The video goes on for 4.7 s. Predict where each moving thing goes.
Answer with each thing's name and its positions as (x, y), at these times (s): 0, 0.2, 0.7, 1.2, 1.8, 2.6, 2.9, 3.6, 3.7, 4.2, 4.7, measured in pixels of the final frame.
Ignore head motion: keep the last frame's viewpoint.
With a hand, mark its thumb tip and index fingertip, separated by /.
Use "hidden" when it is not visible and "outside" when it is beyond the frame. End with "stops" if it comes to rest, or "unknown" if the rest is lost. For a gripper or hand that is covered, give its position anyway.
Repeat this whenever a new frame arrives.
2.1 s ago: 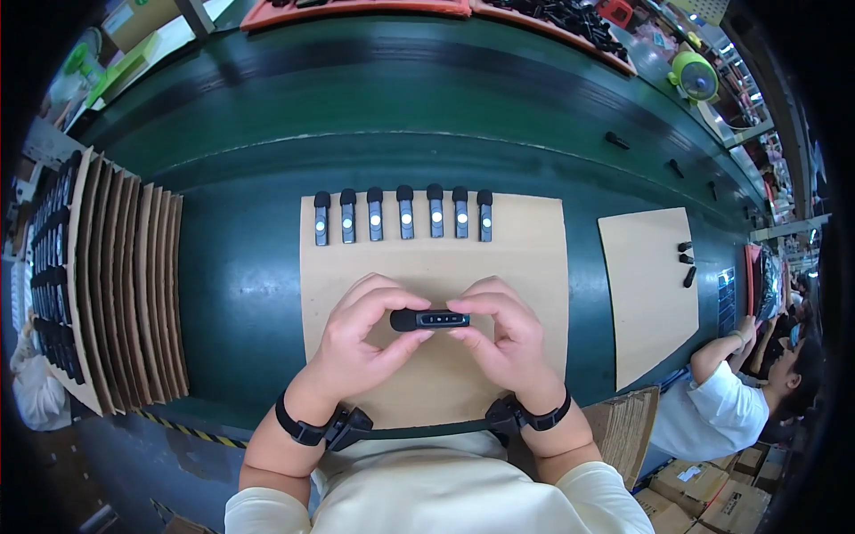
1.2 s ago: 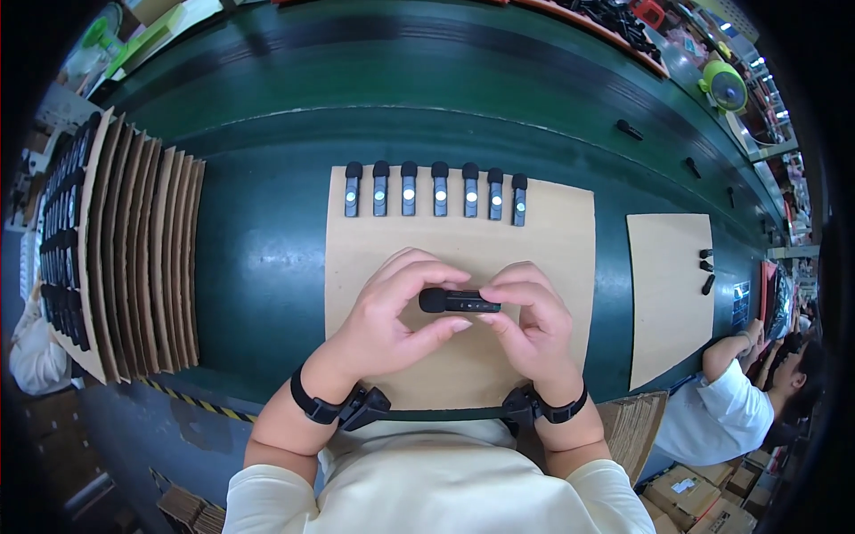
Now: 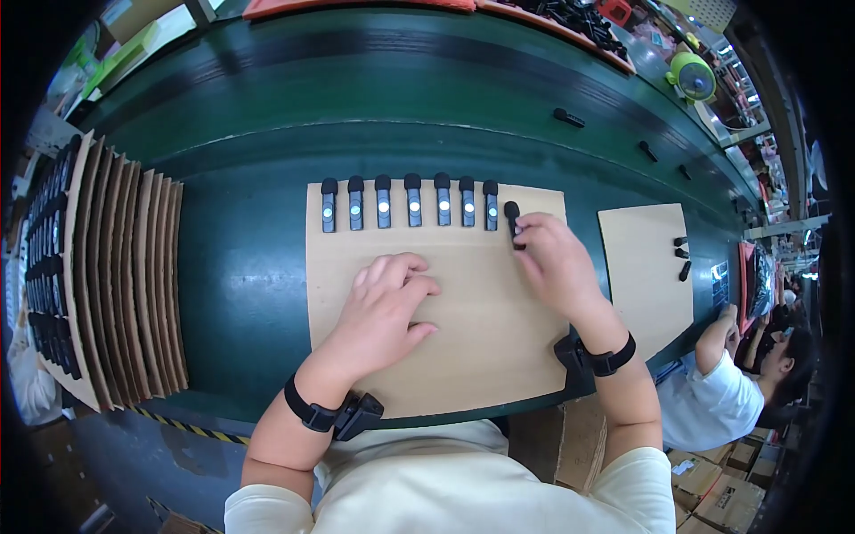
small black wireless microphone: (514, 224) (512, 226) (513, 206) stops
small black wireless microphone: (569, 117) (569, 117) (569, 117) (541, 111) (461, 296) (453, 304) (449, 309) (451, 316) (451, 313) (545, 225) (533, 214)
left hand: (428, 328)/(432, 295) (426, 329)/(432, 295) (425, 332)/(430, 297) (432, 325)/(434, 297) (438, 315)/(432, 272) (440, 320)/(441, 293) (441, 323)/(440, 298) (441, 328)/(443, 301) (441, 328)/(442, 299) (436, 323)/(436, 291) (429, 330)/(435, 299)
right hand: (525, 250)/(523, 237) (520, 257)/(520, 243) (530, 216)/(530, 201) (550, 118)/(553, 103) (477, 313)/(481, 287) (464, 321)/(470, 291) (461, 323)/(467, 296) (461, 330)/(465, 306) (460, 329)/(463, 306) (555, 244)/(557, 229) (539, 245)/(542, 232)

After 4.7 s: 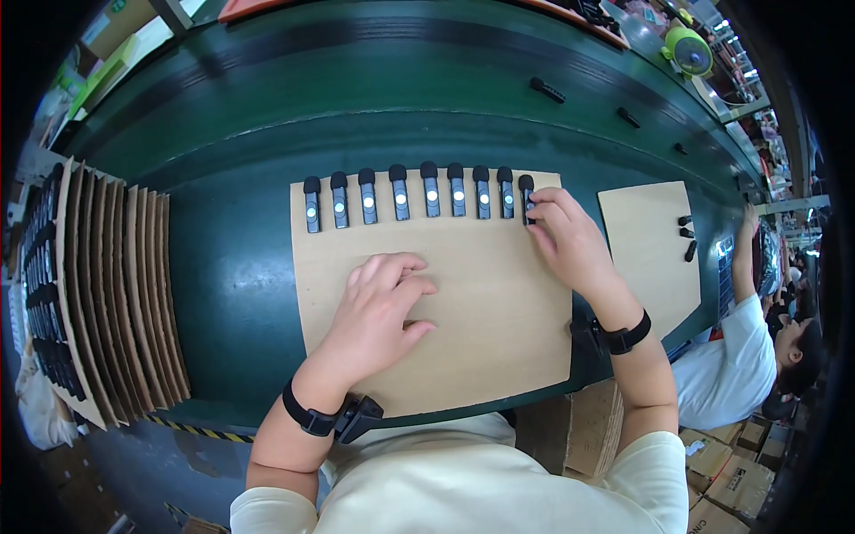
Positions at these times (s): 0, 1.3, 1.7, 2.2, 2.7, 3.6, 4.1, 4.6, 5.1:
small black wireless microphone: (546, 89) (482, 231) (439, 302) (433, 302) (430, 306) (493, 270) (547, 231) (547, 193) (551, 195)
right hand: (536, 231)/(538, 217) (499, 246)/(494, 216) (455, 315)/(451, 283) (462, 313)/(459, 283) (459, 316)/(456, 286) (497, 281)/(499, 256) (557, 255)/(558, 244) (555, 219)/(555, 207) (590, 157)/(593, 139)

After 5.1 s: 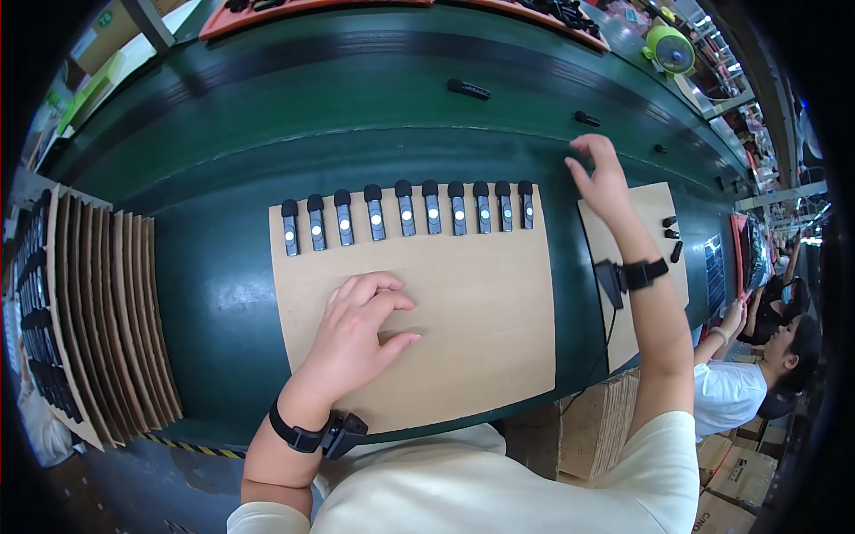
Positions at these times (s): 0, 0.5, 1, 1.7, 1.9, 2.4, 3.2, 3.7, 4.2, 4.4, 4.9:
small black wireless microphone: (468, 89) (468, 89) (468, 89) (468, 89) (468, 89) (468, 89) (326, 86) (264, 140) (262, 207) (311, 288) (351, 331)
small black wireless microphone: (586, 119) (581, 118) (576, 264) (440, 524) (433, 489) (362, 348) (387, 341) (369, 314) (397, 308) (446, 294) (415, 311)
left hand: (408, 339)/(405, 311) (411, 334)/(406, 309) (299, 314)/(317, 288) (186, 126)/(227, 119) (266, 27)/(266, 36) (333, 69)/(330, 60) (320, 91)/(318, 86) (255, 135)/(266, 136) (258, 220)/(265, 200) (319, 294)/(304, 268) (354, 340)/(344, 310)
right hand: (571, 165)/(574, 146) (582, 127)/(587, 116) (575, 269)/(566, 240) (453, 487)/(430, 482) (436, 455)/(415, 447) (368, 352)/(348, 335) (401, 354)/(384, 339) (370, 317)/(356, 302) (388, 320)/(376, 297) (432, 313)/(431, 282) (415, 336)/(416, 300)

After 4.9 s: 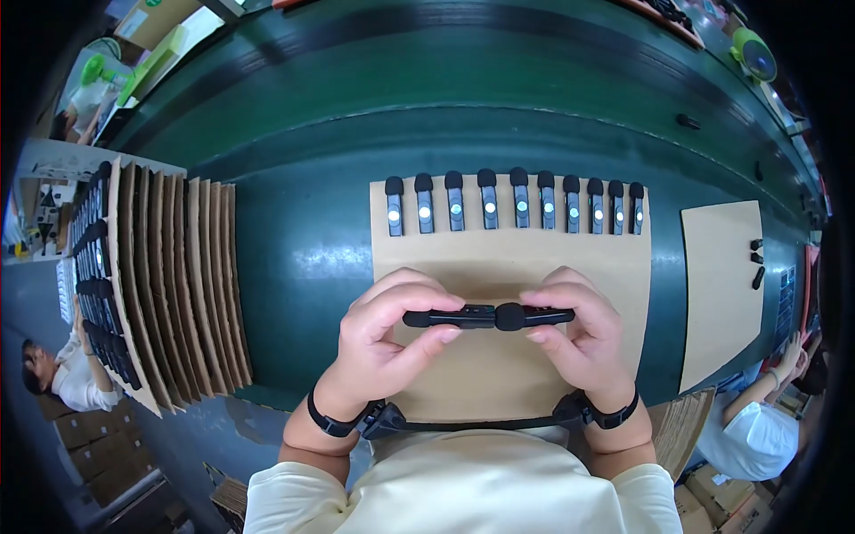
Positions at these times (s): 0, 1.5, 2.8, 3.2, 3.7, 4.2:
small black wireless microphone: (449, 318) (454, 322) (485, 319) (404, 289) (390, 287) (388, 269)
small black wireless microphone: (534, 316) (541, 319) (506, 325) (456, 305) (426, 286) (425, 272)
left hand: (456, 331)/(453, 301) (454, 335)/(458, 306) (469, 327)/(481, 305) (404, 310)/(411, 289) (395, 318)/(402, 300) (393, 301)/(397, 280)
right hand: (520, 334)/(527, 298) (525, 333)/(529, 302) (503, 337)/(503, 309) (481, 317)/(479, 295) (453, 318)/(438, 301) (447, 303)/(434, 286)

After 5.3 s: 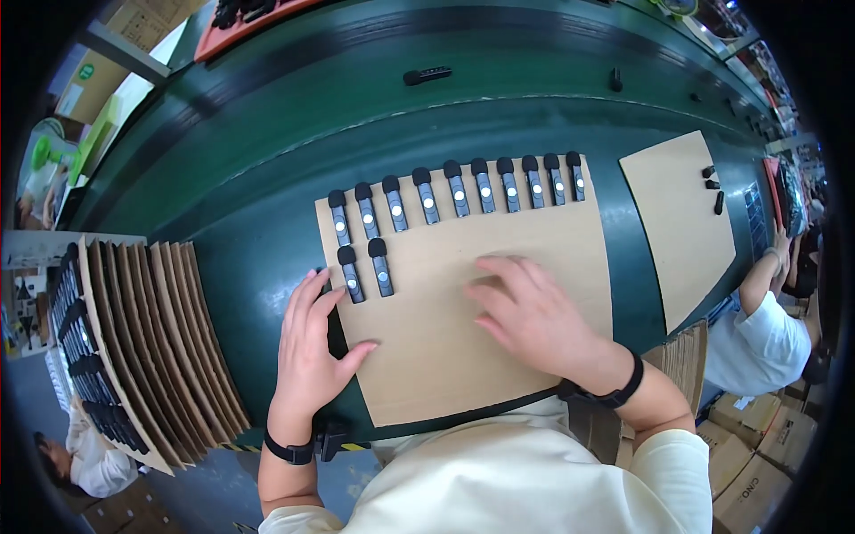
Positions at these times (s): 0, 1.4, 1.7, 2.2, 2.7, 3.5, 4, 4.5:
small black wireless microphone: (427, 76) (427, 76) (352, 83) (315, 195) (399, 301) (416, 317) (412, 314) (438, 316)
small black wireless microphone: (616, 80) (616, 80) (573, 70) (571, 244) (500, 281) (506, 297) (498, 295) (490, 298)
left hand: (366, 345)/(342, 291) (315, 109)/(317, 90) (338, 104)/(338, 88) (311, 204)/(313, 173) (403, 320)/(384, 285) (422, 330)/(410, 306) (425, 326)/(412, 295) (428, 331)/(434, 306)
right hand: (488, 325)/(474, 292) (604, 93)/(591, 72) (599, 91)/(588, 74) (574, 263)/(570, 224) (490, 305)/(492, 268) (493, 316)/(495, 286) (494, 312)/(491, 290) (498, 314)/(480, 286)

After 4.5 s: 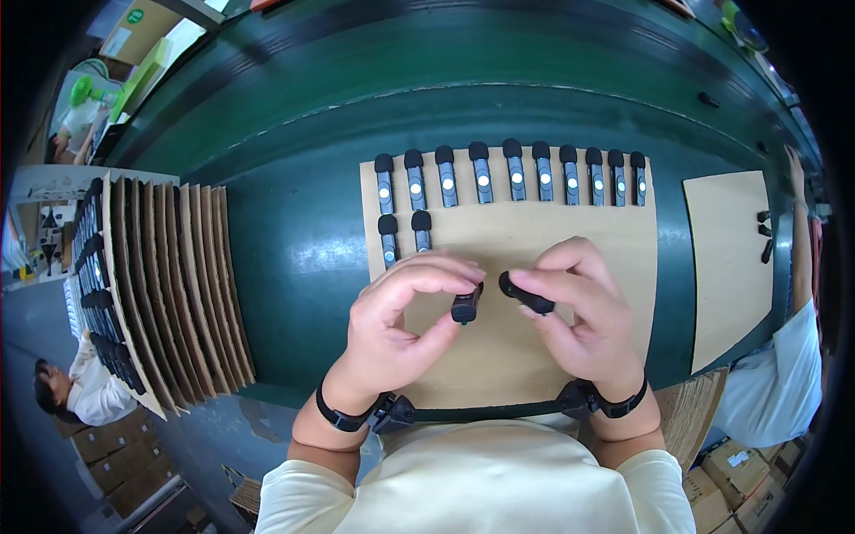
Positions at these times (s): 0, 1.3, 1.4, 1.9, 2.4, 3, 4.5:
small black wireless microphone: (468, 302) (466, 296) (465, 296) (466, 303) (458, 251) (454, 235) (454, 231)
small black wireless microphone: (526, 292) (506, 305) (507, 304) (505, 310) (491, 249) (488, 232) (490, 233)
small black wireless microphone: (708, 100) (708, 100) (708, 100) (708, 100) (708, 100) (708, 100) (564, 200)
left hand: (455, 315)/(466, 290) (457, 343)/(471, 322) (459, 344)/(468, 321) (457, 339)/(466, 318) (452, 288)/(459, 257) (446, 275)/(454, 245) (464, 307)/(463, 270)
right hand: (531, 312)/(519, 278) (524, 349)/(514, 336) (524, 351)/(516, 335) (527, 337)/(507, 302) (518, 281)/(498, 244) (510, 271)/(495, 233) (605, 212)/(589, 176)

